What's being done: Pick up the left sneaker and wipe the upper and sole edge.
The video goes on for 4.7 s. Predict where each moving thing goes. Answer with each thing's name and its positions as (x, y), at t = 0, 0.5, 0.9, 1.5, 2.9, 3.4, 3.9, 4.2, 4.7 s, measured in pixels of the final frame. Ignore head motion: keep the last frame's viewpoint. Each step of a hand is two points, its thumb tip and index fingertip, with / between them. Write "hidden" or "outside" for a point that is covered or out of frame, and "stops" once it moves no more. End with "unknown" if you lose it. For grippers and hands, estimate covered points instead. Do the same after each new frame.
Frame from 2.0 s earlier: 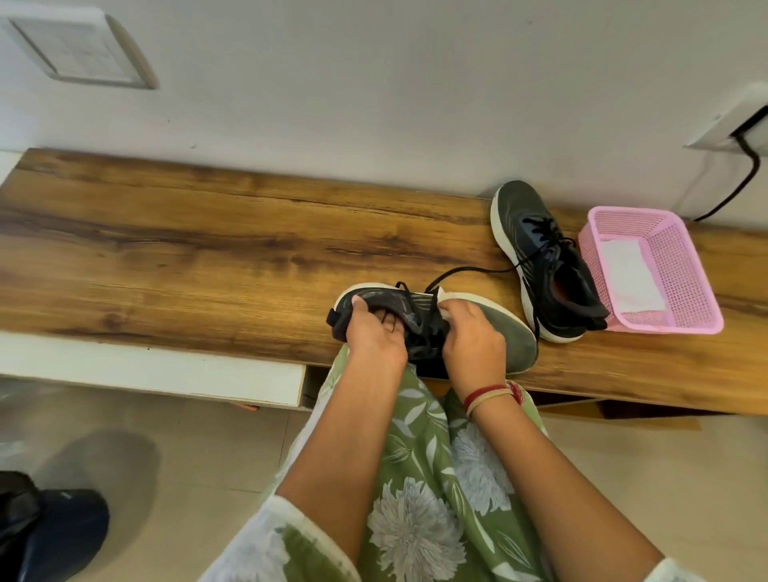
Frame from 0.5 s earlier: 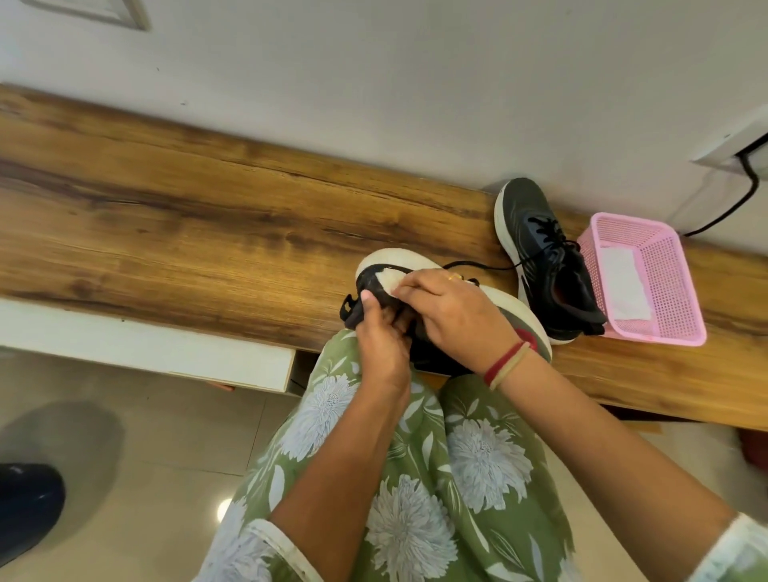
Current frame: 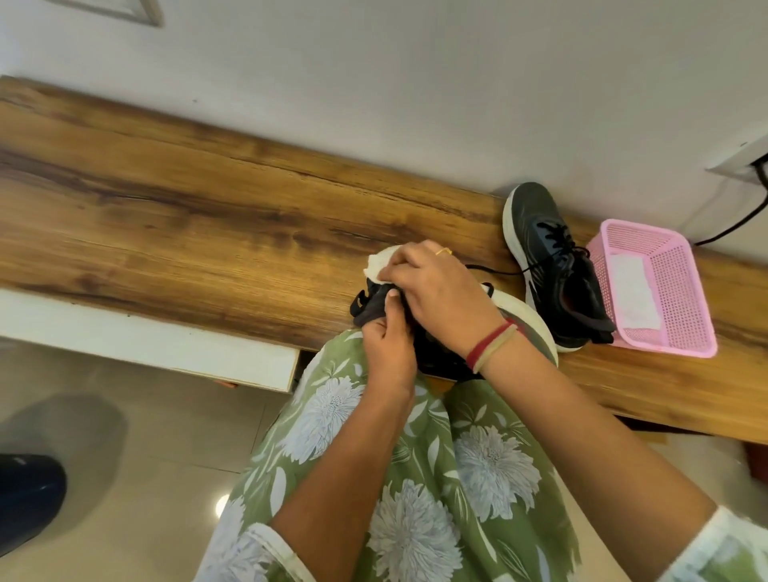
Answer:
black and grey sneaker with white sole: (451, 317) (450, 315) (452, 315) (462, 316) (460, 315) (461, 317) stops
crumpled white wipe: (377, 266) (411, 270) (414, 270) (457, 242) (393, 289) (389, 294) (436, 254) (406, 284) (414, 279)
left hand: (393, 290)/(419, 314) (403, 293)/(418, 332) (405, 293)/(422, 325) (404, 287)/(425, 316) (416, 297)/(435, 332) (413, 308)/(431, 335) (419, 299)/(431, 348) (425, 309)/(438, 331) (422, 301)/(437, 329)
right hand: (401, 282)/(385, 280) (439, 279)/(418, 276) (440, 274)/(419, 278) (474, 250)/(452, 234) (417, 294)/(399, 297) (409, 297)/(393, 304) (437, 257)/(416, 238) (418, 295)/(402, 295) (422, 281)/(403, 283)

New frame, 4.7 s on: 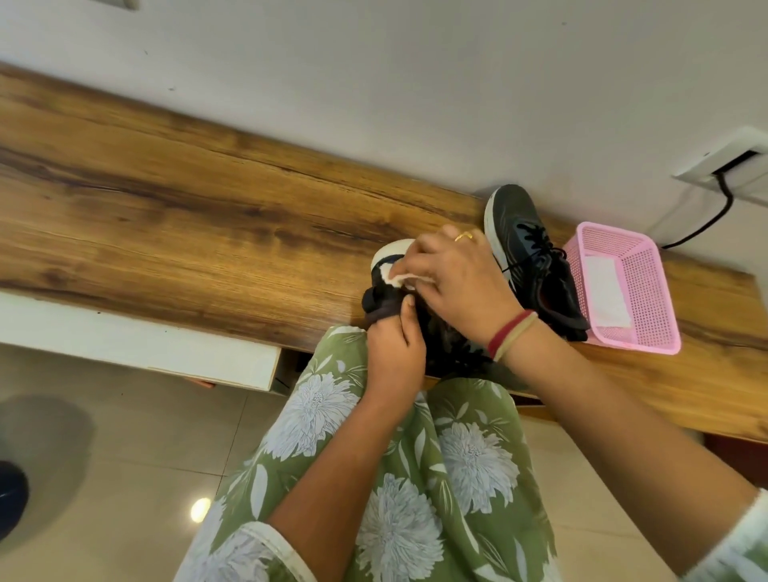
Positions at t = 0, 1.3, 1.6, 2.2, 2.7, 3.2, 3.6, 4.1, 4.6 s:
crumpled white wipe: (398, 277) (377, 291) (471, 226) (432, 274) (446, 286) (507, 275) (454, 289) (433, 279) (440, 286)
left hand: (406, 299)/(420, 327) (399, 302)/(412, 328) (398, 290)/(415, 321) (397, 287)/(428, 309) (395, 287)/(426, 303) stops
right hand: (406, 280)/(387, 281) (396, 288)/(376, 293) (462, 217)/(454, 202) (430, 275)/(412, 268) (444, 285)/(427, 276) (501, 267)/(497, 251) (457, 297)/(440, 283) (456, 287)/(431, 278) (460, 296)/(438, 286)

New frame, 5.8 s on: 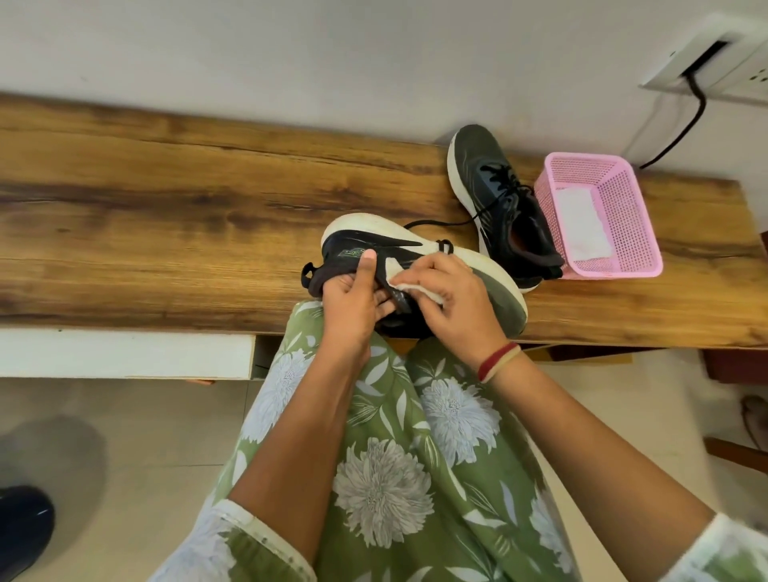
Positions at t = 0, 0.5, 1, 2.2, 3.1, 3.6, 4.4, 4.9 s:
crumpled white wipe: (408, 282) (404, 270) (417, 319) (417, 281) (414, 297) (459, 288) (399, 261) (405, 258)
left hand: (371, 250)/(390, 271) (370, 251)/(390, 270) (369, 250)/(388, 262) (378, 258)/(391, 268) (380, 260)/(397, 273) (382, 262)/(384, 271) (361, 252)/(397, 267) (359, 253)/(395, 268)
right hand: (412, 285)/(392, 279) (403, 274)/(387, 269) (426, 314)/(408, 312) (425, 287)/(406, 278) (424, 298)/(404, 292) (457, 284)/(447, 272) (403, 266)/(386, 260) (406, 263)/(389, 256)

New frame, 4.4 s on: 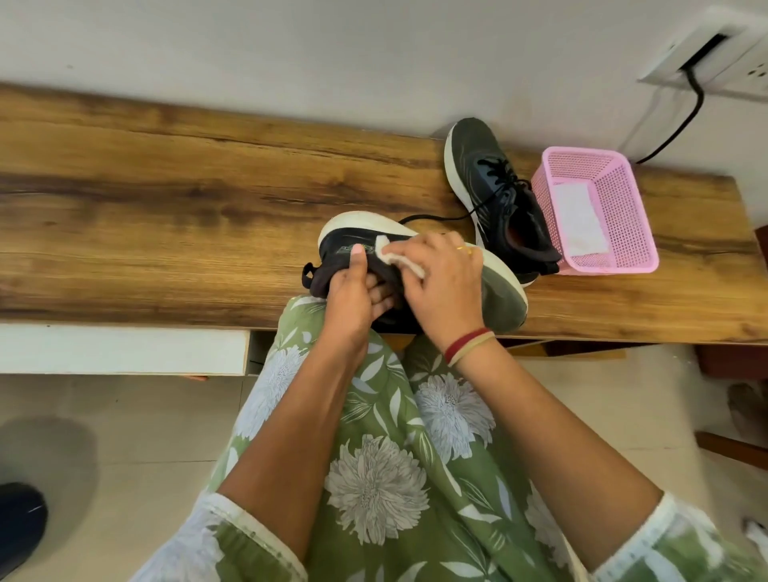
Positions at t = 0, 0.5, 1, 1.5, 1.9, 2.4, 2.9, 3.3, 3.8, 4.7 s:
crumpled white wipe: (395, 256) (401, 252) (408, 258) (401, 248) (384, 252) (397, 277) (476, 281) (430, 270) (478, 294) (444, 276)
left hand: (357, 247)/(393, 262) (355, 247)/(391, 262) (354, 249)/(390, 260) (354, 251)/(389, 260) (353, 250)/(390, 259) (359, 253)/(393, 266) (375, 252)/(382, 254) (394, 265)/(383, 257) (387, 262)/(380, 258) (402, 263)/(401, 262)
right hand: (399, 261)/(382, 254) (402, 258)/(385, 250) (410, 264)/(393, 253) (399, 249)/(383, 241) (386, 254)/(369, 249) (407, 281)/(386, 273) (478, 275)/(466, 266) (435, 246)/(425, 243) (500, 297)/(491, 294) (445, 279)/(437, 267)

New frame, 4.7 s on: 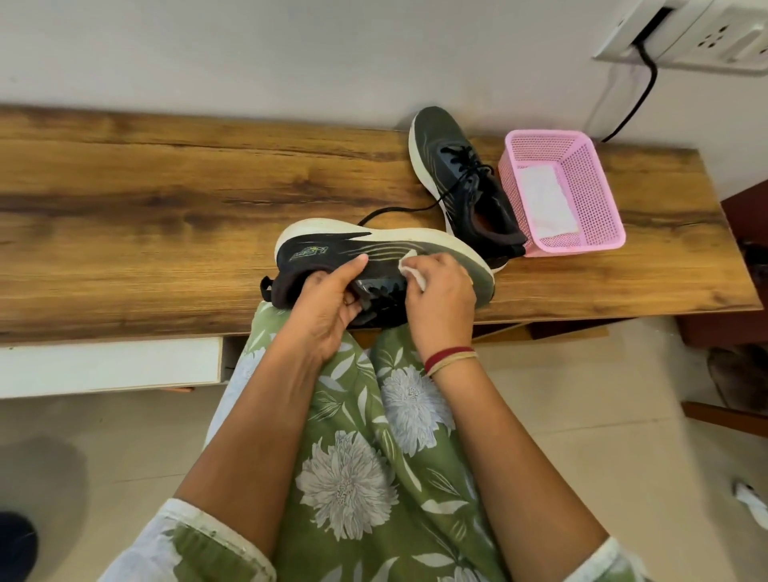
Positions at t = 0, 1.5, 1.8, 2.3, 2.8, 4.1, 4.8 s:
crumpled white wipe: (410, 266) (419, 264) (413, 260) (368, 267) (379, 266) (393, 263) (364, 267)
left hand: (366, 257)/(367, 256) (354, 259)/(354, 268) (355, 258)/(356, 268) (349, 256)/(363, 263) stops
right hand: (411, 269)/(403, 259) (423, 266)/(415, 253) (417, 261)/(408, 249) (375, 272)/(365, 261) (376, 269)/(367, 257) (397, 268)/(388, 251) (368, 272)/(353, 260)

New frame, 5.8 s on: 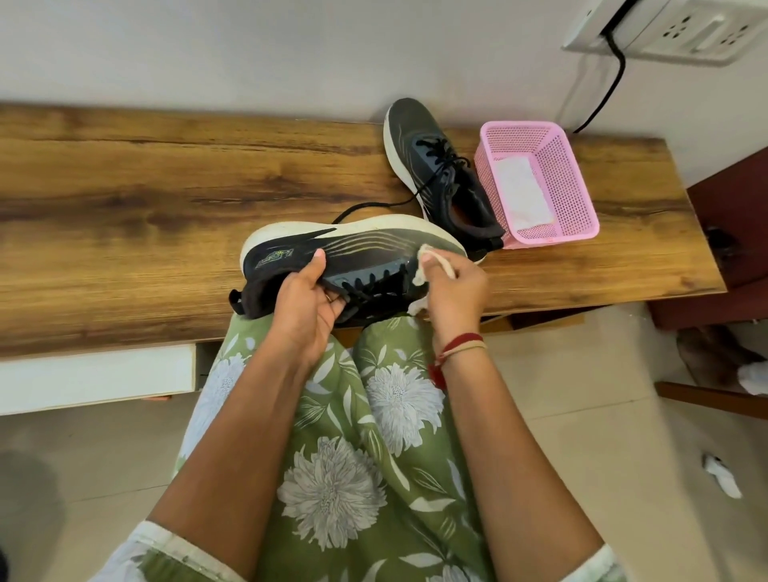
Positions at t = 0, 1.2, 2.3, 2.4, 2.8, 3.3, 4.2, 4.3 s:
crumpled white wipe: (430, 269) (381, 263) (426, 241) (427, 244) (399, 244) (424, 235) (439, 245) (453, 251)
left hand: (325, 252)/(342, 250) (331, 255)/(348, 254) (357, 260)/(352, 255) (362, 263)/(352, 255) (357, 262)/(342, 266) (358, 263)/(342, 268) (353, 265)/(341, 265) (352, 267)/(347, 263)
right hand: (430, 255)/(424, 250) (389, 272)/(374, 258) (420, 256)/(416, 246) (415, 247)/(414, 248) (397, 268)/(394, 249) (430, 262)/(418, 247) (446, 272)/(432, 248) (455, 260)/(454, 243)

